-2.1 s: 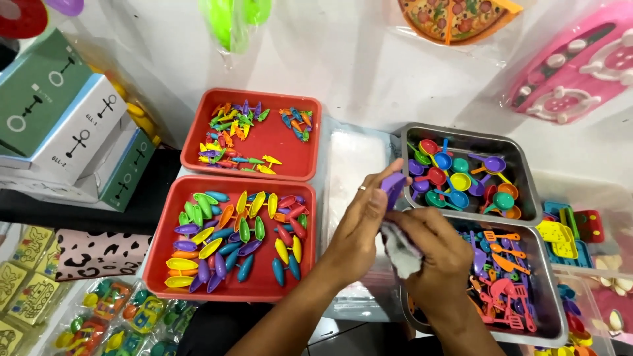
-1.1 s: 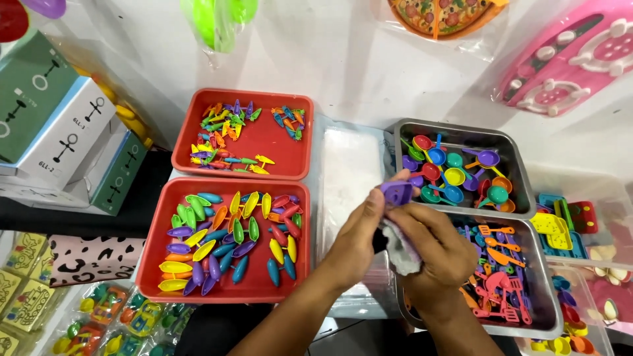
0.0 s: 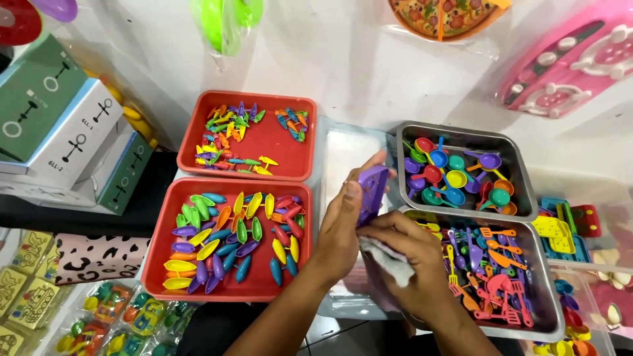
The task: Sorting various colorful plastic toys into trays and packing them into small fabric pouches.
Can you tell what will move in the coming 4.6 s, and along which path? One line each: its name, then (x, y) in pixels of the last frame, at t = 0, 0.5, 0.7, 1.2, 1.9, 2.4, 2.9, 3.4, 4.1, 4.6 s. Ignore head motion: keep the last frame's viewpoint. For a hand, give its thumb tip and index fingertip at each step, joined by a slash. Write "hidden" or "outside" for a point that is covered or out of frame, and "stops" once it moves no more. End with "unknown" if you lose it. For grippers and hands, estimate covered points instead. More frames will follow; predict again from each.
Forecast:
purple toy stove: (372, 196) (364, 195) (375, 194) (381, 191) (385, 195) (384, 198) (385, 197) (390, 210) (374, 205) (364, 201)
purple and gray cloth: (387, 261) (382, 251) (391, 262) (397, 241) (398, 241) (403, 233) (393, 250) (407, 237) (410, 236) (404, 240)
left hand: (353, 183)/(382, 153) (345, 183)/(378, 152) (357, 191)/(389, 160) (367, 186)/(391, 162) (363, 184)/(393, 168) (370, 190)/(398, 171) (366, 187)/(397, 175) (385, 195)/(411, 184) (357, 178)/(393, 167) (364, 184)/(358, 152)
right hand: (366, 260)/(356, 234) (369, 242)/(363, 215) (378, 240)/(366, 228) (390, 229)/(382, 206) (381, 233)/(382, 209) (395, 225)/(393, 195) (379, 239)/(375, 213) (398, 226)/(398, 197) (392, 230)/(393, 206) (409, 218)/(406, 202)

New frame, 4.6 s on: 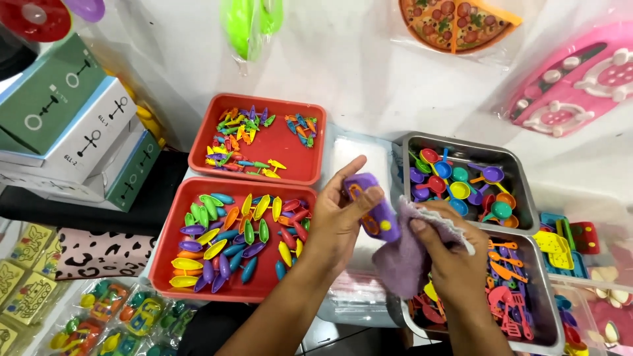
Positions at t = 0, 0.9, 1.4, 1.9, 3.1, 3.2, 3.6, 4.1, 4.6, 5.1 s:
purple toy stove: (373, 208) (378, 209) (399, 208) (374, 205) (380, 195) (371, 196) (352, 200) (378, 208) (392, 232) (349, 199)
purple and gray cloth: (410, 247) (415, 236) (407, 252) (399, 251) (389, 261) (383, 263) (380, 262) (403, 247) (425, 240) (378, 263)
left hand: (374, 191)/(368, 160) (361, 189)/(398, 167) (382, 199)/(407, 196) (356, 186)/(391, 170) (363, 188)/(393, 163) (354, 185)/(385, 159) (317, 185)/(357, 148) (345, 185)/(398, 164) (388, 197)/(404, 206) (316, 166)/(350, 149)
right hand: (415, 226)/(413, 211) (417, 221)/(425, 207) (395, 241)/(397, 217) (381, 245)/(380, 218) (376, 256)/(376, 226) (368, 258)/(369, 230) (368, 260)/(363, 234) (392, 241)/(393, 215) (410, 228)/(412, 205) (369, 265)/(362, 238)

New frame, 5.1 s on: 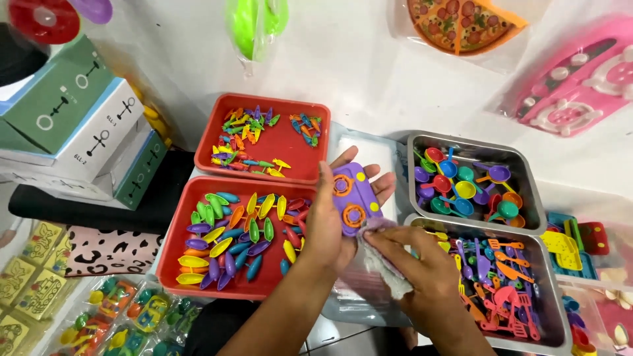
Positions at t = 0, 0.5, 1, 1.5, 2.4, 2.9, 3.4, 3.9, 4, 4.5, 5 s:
purple toy stove: (353, 199) (360, 196) (389, 198) (400, 226) (396, 217) (373, 212) (360, 207) (349, 203) (351, 201) (357, 199) (377, 185)
purple and gray cloth: (382, 262) (382, 266) (404, 263) (433, 244) (412, 244) (393, 258) (417, 247) (369, 260) (372, 257) (376, 257) (397, 243)
left hand: (320, 166)/(354, 148) (326, 183)/(351, 159) (382, 213)/(398, 171) (430, 245)/(422, 195) (380, 194)/(417, 184) (340, 179)/(390, 169) (395, 204)/(421, 210) (311, 169)/(361, 157) (310, 169)/(362, 156) (322, 167)/(364, 155) (375, 184)/(402, 172)
right hand: (373, 265)/(366, 238) (368, 257)/(372, 232) (399, 253)/(397, 220) (416, 235)/(419, 205) (399, 238)/(401, 207) (380, 254)/(375, 223) (399, 236)/(408, 206) (354, 265)/(351, 241) (358, 260)/(355, 235) (362, 266)/(363, 231) (398, 248)/(391, 206)

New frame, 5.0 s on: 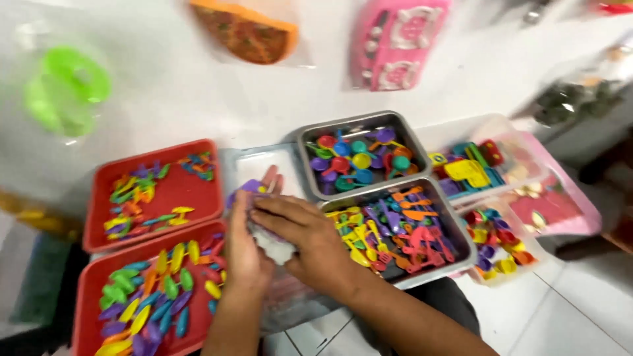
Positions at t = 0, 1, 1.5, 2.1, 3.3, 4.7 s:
purple toy stove: (247, 196) (290, 208) (273, 192) stops
purple and gray cloth: (273, 242) (346, 179) (344, 196) (320, 228) (224, 180) (257, 177)
left hand: (242, 197)/(270, 173) (291, 197)/(281, 178) (301, 176)/(257, 146) (308, 222)/(310, 214) (223, 184)/(219, 181) (257, 180)/(248, 163)
right hand: (279, 245)/(250, 214) (349, 151)/(349, 158) (351, 184)/(342, 175) (327, 195)/(321, 179) (420, 161)/(426, 175) (491, 230)/(492, 229)

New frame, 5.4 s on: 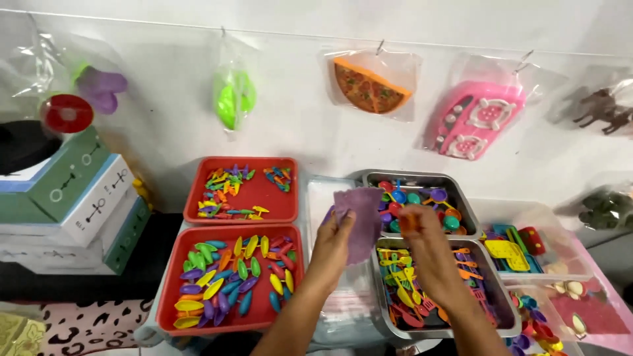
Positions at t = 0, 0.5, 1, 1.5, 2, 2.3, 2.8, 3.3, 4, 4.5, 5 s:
purple and gray cloth: (360, 222) (344, 218) (378, 213) (366, 211) (371, 215) (380, 209) (356, 216) (365, 213) (368, 212) (362, 211) (359, 224)
small orange toy pot: (408, 222) (355, 221) (388, 212) (379, 221) (386, 219) (387, 216) (389, 212) (374, 221) (376, 223) (384, 217) (383, 222)
left hand: (348, 217)/(358, 214) (335, 215)/(346, 216) (374, 224)/(379, 222) (362, 219)/(367, 200) (365, 219)/(374, 198) (370, 227)/(385, 197) (345, 211)/(356, 211) (355, 213)/(365, 217) (359, 217)/(366, 231) (359, 212)/(372, 210) (345, 212)/(359, 211)
right hand: (408, 234)/(403, 209) (354, 235)/(356, 211) (386, 223)/(384, 207) (373, 232)/(380, 209) (383, 228)/(384, 213) (391, 219)/(384, 211) (379, 219)/(389, 201) (366, 230)/(374, 207) (365, 232)/(378, 207) (376, 226)/(391, 198) (378, 234)/(393, 207)

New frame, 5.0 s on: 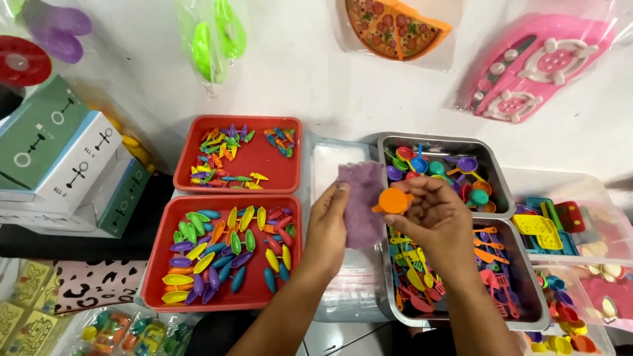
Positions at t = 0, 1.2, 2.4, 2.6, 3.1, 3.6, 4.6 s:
purple and gray cloth: (362, 204) (376, 209) (382, 210) (377, 208) (374, 220) (383, 202) (375, 193)
small orange toy pot: (393, 201) (391, 205) (385, 202) (385, 201) (380, 229) (396, 210) (395, 194)
left hand: (346, 189)/(363, 187) (394, 224)/(389, 203) (391, 215)/(386, 200) (371, 207)/(381, 192) (360, 205)/(375, 204) (378, 208)/(390, 229) (377, 205)/(380, 193)
right hand: (385, 216)/(406, 182) (387, 217)/(404, 179) (384, 227)/(393, 189) (379, 227)/(383, 191) (378, 238)/(370, 209) (386, 219)/(402, 198) (399, 198)/(394, 228)

